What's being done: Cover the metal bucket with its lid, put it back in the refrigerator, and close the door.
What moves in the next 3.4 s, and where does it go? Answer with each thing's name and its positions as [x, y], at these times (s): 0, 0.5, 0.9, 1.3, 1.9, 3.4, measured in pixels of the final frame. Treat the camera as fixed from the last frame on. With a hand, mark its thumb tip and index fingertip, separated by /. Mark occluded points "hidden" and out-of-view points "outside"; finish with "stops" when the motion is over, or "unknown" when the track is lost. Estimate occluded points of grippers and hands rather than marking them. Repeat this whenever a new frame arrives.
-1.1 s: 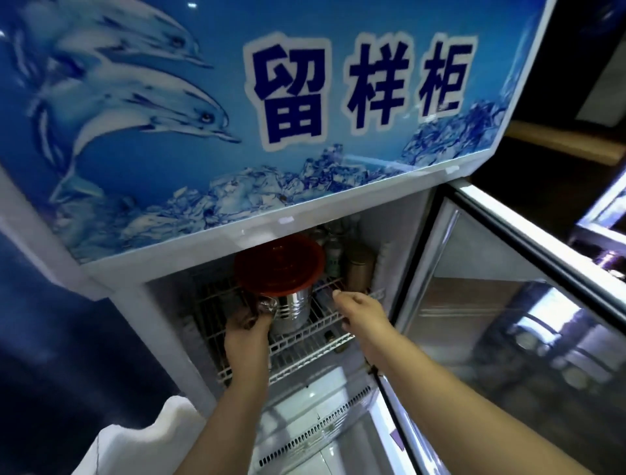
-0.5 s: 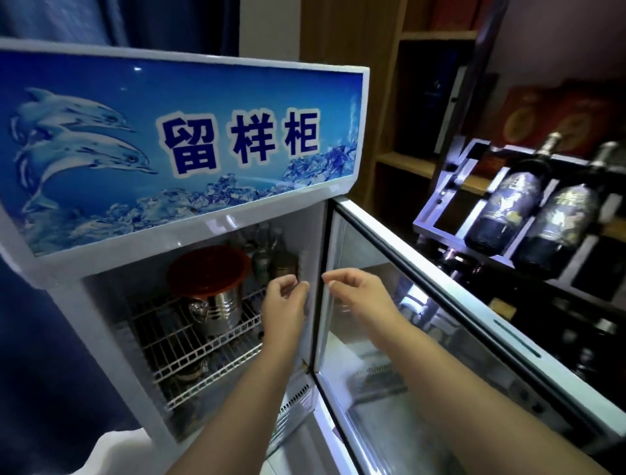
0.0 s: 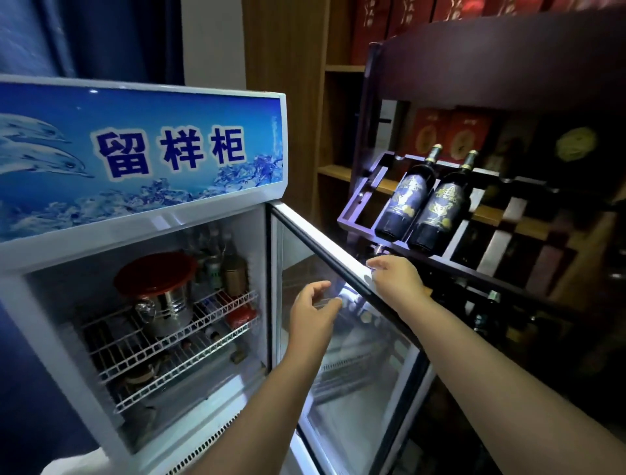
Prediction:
glass refrigerator door with white frame: [347, 353] [333, 378] [270, 392] [176, 394] [112, 360] [106, 344]
left hand: [338, 299]/[333, 285] [331, 330]/[332, 313] [275, 341]/[266, 315] [140, 361]/[127, 334] outside outside
right hand: [374, 274]/[363, 271] [372, 305]/[349, 292] [271, 315]/[274, 296] [167, 309]/[180, 290] [75, 304]/[114, 263] [67, 301]/[81, 280]

